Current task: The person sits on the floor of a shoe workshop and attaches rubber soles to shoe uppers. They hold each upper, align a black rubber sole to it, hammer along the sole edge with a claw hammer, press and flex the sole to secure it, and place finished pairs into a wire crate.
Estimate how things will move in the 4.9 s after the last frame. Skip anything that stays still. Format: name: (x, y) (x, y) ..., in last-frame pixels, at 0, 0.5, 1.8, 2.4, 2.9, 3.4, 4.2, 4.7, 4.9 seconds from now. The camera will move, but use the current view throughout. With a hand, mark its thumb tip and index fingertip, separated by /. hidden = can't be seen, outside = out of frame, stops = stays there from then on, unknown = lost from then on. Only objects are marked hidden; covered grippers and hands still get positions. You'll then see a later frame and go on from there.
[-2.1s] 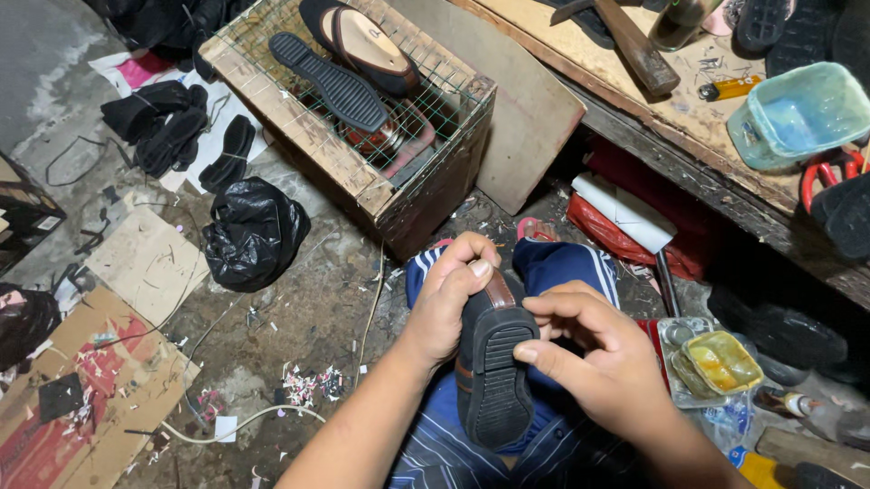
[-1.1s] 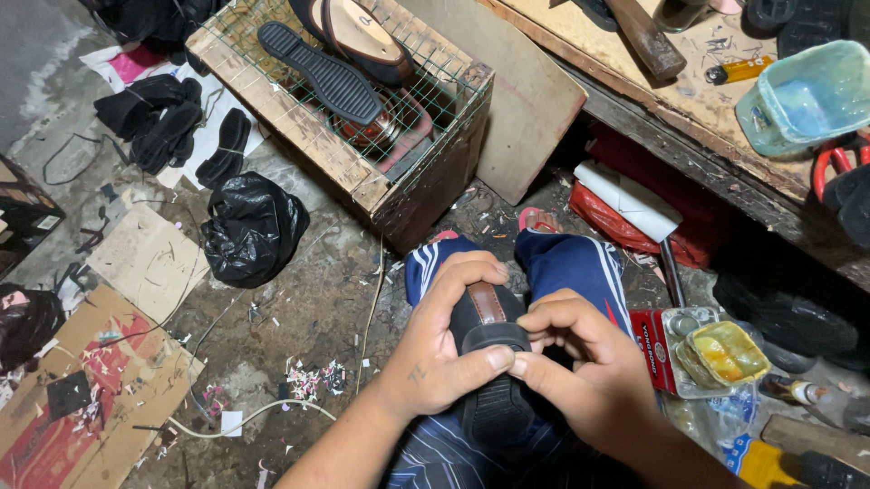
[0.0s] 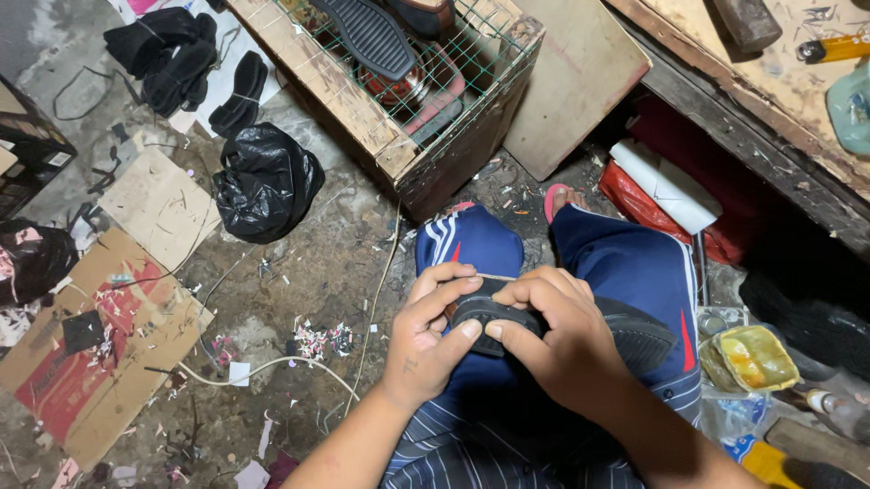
black loafer with brown strap and ribbed rubber sole: (555, 326) (555, 315) (543, 301) (547, 303) (545, 305) (550, 305) (543, 294) (542, 293) (537, 299)
left hand: (475, 329)/(478, 285) (476, 333)/(469, 285) (473, 305)/(464, 277) (467, 303)/(461, 272) (471, 314)/(462, 280) (493, 316)/(463, 274) (514, 318)/(496, 271) (522, 319)/(516, 254) (502, 330)/(512, 265)
right hand: (494, 333)/(502, 305) (494, 338)/(501, 301) (548, 330)/(566, 281) (532, 317)/(547, 301) (529, 314)/(549, 307) (544, 326)/(563, 297) (576, 313)/(598, 264) (587, 303)/(598, 260) (589, 322)/(617, 259)

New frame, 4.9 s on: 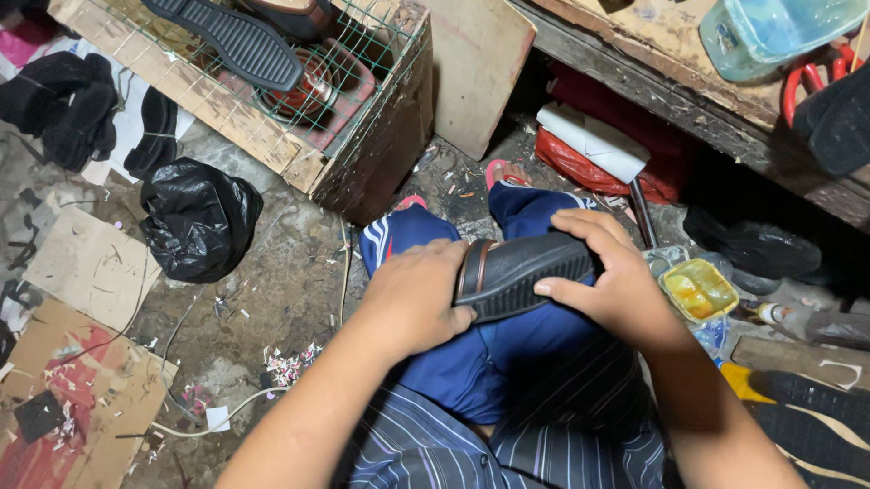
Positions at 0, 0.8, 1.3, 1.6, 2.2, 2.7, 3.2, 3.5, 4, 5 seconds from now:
black loafer with brown strap and ribbed rubber sole: (489, 280) (475, 298) (477, 291) (476, 295) (472, 307) (462, 302) (458, 307) (458, 312) (457, 311) (491, 278)
left hand: (462, 318)/(460, 251) (498, 358)/(510, 328) (475, 310)/(470, 269) (482, 301)/(468, 289) (483, 310)/(462, 279) (441, 317)/(427, 279) (440, 311)/(425, 299) (441, 319)/(426, 305) (412, 322)/(365, 274) (471, 318)/(500, 237)
right hand: (542, 291)/(556, 225) (556, 328)/(543, 266) (507, 309)/(511, 270) (503, 301)/(513, 281) (500, 311)/(516, 286) (497, 315)/(505, 281) (476, 307)/(488, 295) (473, 312)/(486, 288) (470, 329)/(460, 274) (519, 303)/(523, 257)

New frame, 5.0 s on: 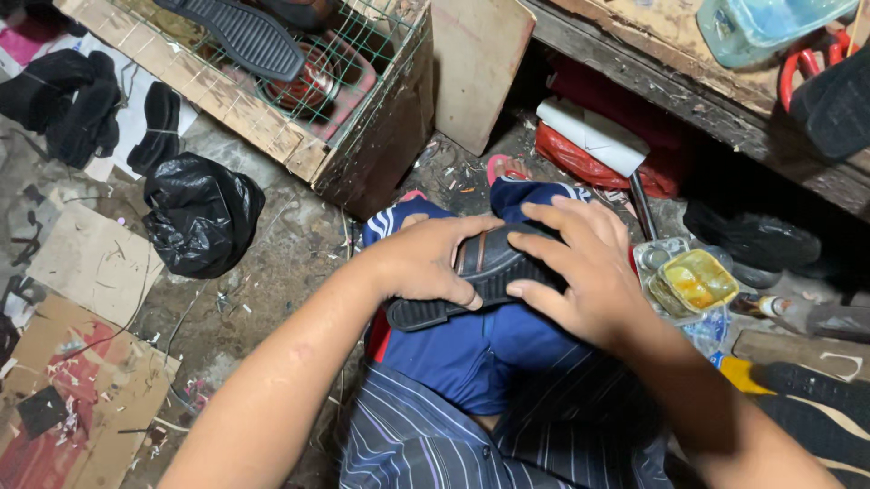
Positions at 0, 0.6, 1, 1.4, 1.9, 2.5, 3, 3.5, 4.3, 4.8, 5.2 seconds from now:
left hand: (472, 308)/(500, 228) (486, 292)/(499, 217) (489, 286)/(501, 221) (495, 294)/(508, 228) (496, 294)/(512, 230) (494, 289)/(504, 229) (514, 306)/(520, 234) (514, 302)/(516, 234) (517, 303)/(522, 241) (516, 304)/(515, 240) (524, 305)/(521, 243)
right hand: (520, 293)/(524, 247) (503, 273)/(513, 255) (499, 274)/(510, 257) (499, 280)/(511, 251) (519, 276)/(519, 254) (511, 274)/(518, 256) (513, 287)/(521, 261) (530, 282)/(536, 259) (525, 280)/(534, 262) (544, 286)/(546, 261) (537, 284)/(549, 262)

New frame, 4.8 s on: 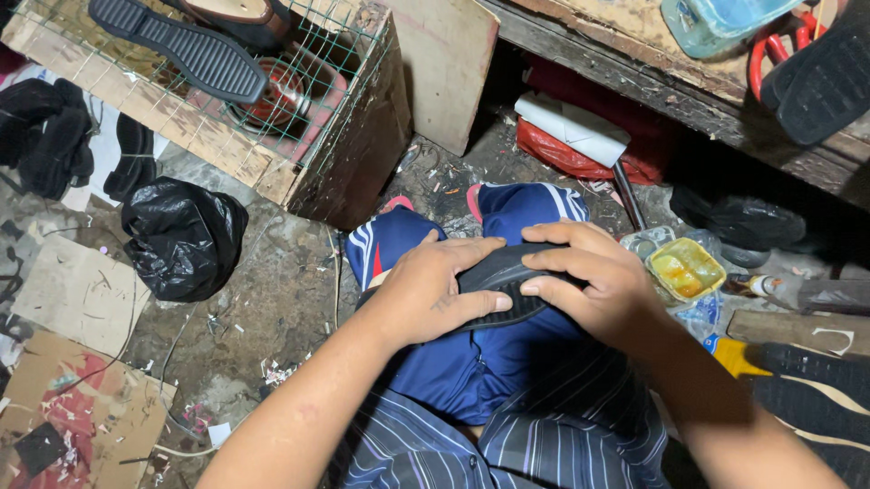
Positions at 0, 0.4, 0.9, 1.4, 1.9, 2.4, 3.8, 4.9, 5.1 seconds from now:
black loafer with brown strap and ribbed rubber sole: (478, 285) (476, 290) (478, 292) (480, 293) (478, 293) (480, 297) (445, 293) stops
left hand: (505, 308)/(500, 242) (512, 309)/(505, 247) (520, 308)/(516, 254) (527, 307)/(513, 255) (525, 305)/(512, 258) (527, 305)/(513, 266) (388, 305)/(366, 264) (425, 302)/(401, 277) (425, 306)/(400, 282)
right hand: (532, 288)/(532, 263) (524, 287)/(534, 264) (544, 292)/(547, 266) (540, 290)/(553, 261) (552, 290)/(560, 273) (556, 298)/(574, 262) (496, 325)/(466, 267) (452, 299)/(456, 260) (446, 311)/(439, 268)

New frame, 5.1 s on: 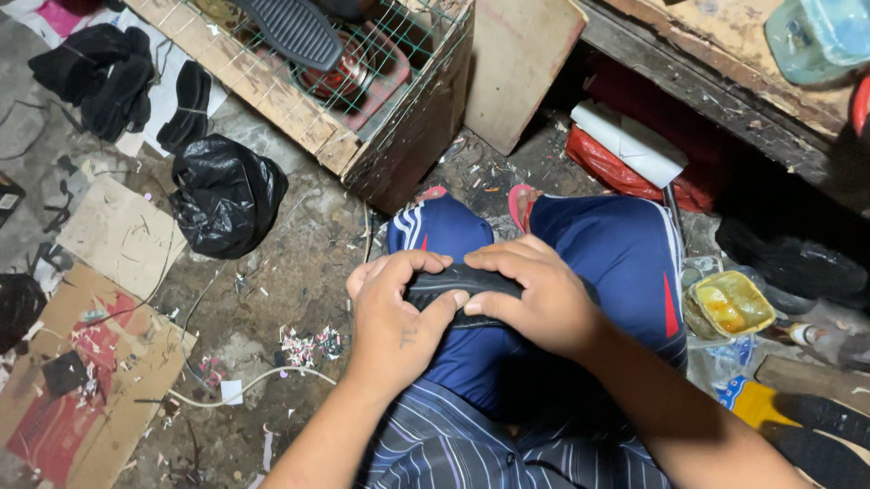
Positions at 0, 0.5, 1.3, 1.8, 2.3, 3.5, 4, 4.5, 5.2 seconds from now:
black loafer with brown strap and ribbed rubber sole: (476, 292) (487, 300) (534, 291) (535, 304) (503, 312) stops
left hand: (457, 298)/(437, 270) (435, 311)/(421, 268) (531, 316)/(521, 229) (521, 314)/(524, 245) (473, 322)/(472, 264) (430, 304)/(435, 278) (431, 309)/(430, 290) (429, 312)/(445, 277) (446, 314)/(438, 287)
right hand: (477, 307)/(475, 263) (473, 312)/(475, 273) (542, 294)/(545, 251) (542, 301)/(553, 277) (505, 324)/(508, 284) (459, 308)/(471, 292) (454, 317)/(471, 282) (475, 315)/(488, 298) (479, 322)/(491, 298)

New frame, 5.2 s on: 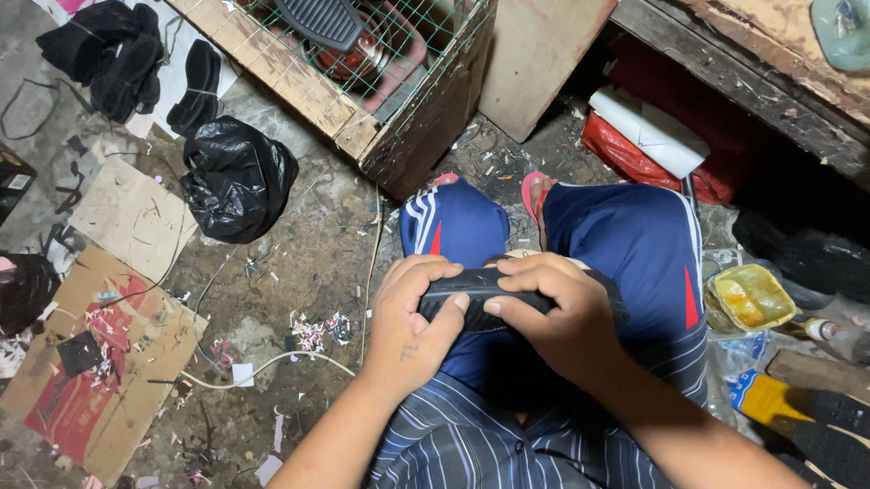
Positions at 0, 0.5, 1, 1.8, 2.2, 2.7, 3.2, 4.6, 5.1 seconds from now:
black loafer with brown strap and ribbed rubber sole: (517, 299) (506, 296) (504, 283) (639, 275) (542, 272) (535, 276) (540, 272) (551, 232) (487, 280)
left hand: (461, 302)/(453, 275) (452, 294)/(439, 274) (442, 297)/(426, 253) (567, 375)/(509, 223) (473, 325)/(461, 252) (478, 325)/(461, 258) (489, 318)/(468, 254) (467, 248)/(462, 198) (473, 215)/(482, 173)
right hand: (493, 311)/(507, 287) (514, 321)/(517, 259) (527, 292)/(528, 249) (845, 230)/(784, 172) (669, 243)/(656, 211) (527, 309)/(535, 265) (511, 303)/(519, 257) (524, 272)/(512, 192) (526, 306)/(533, 226)

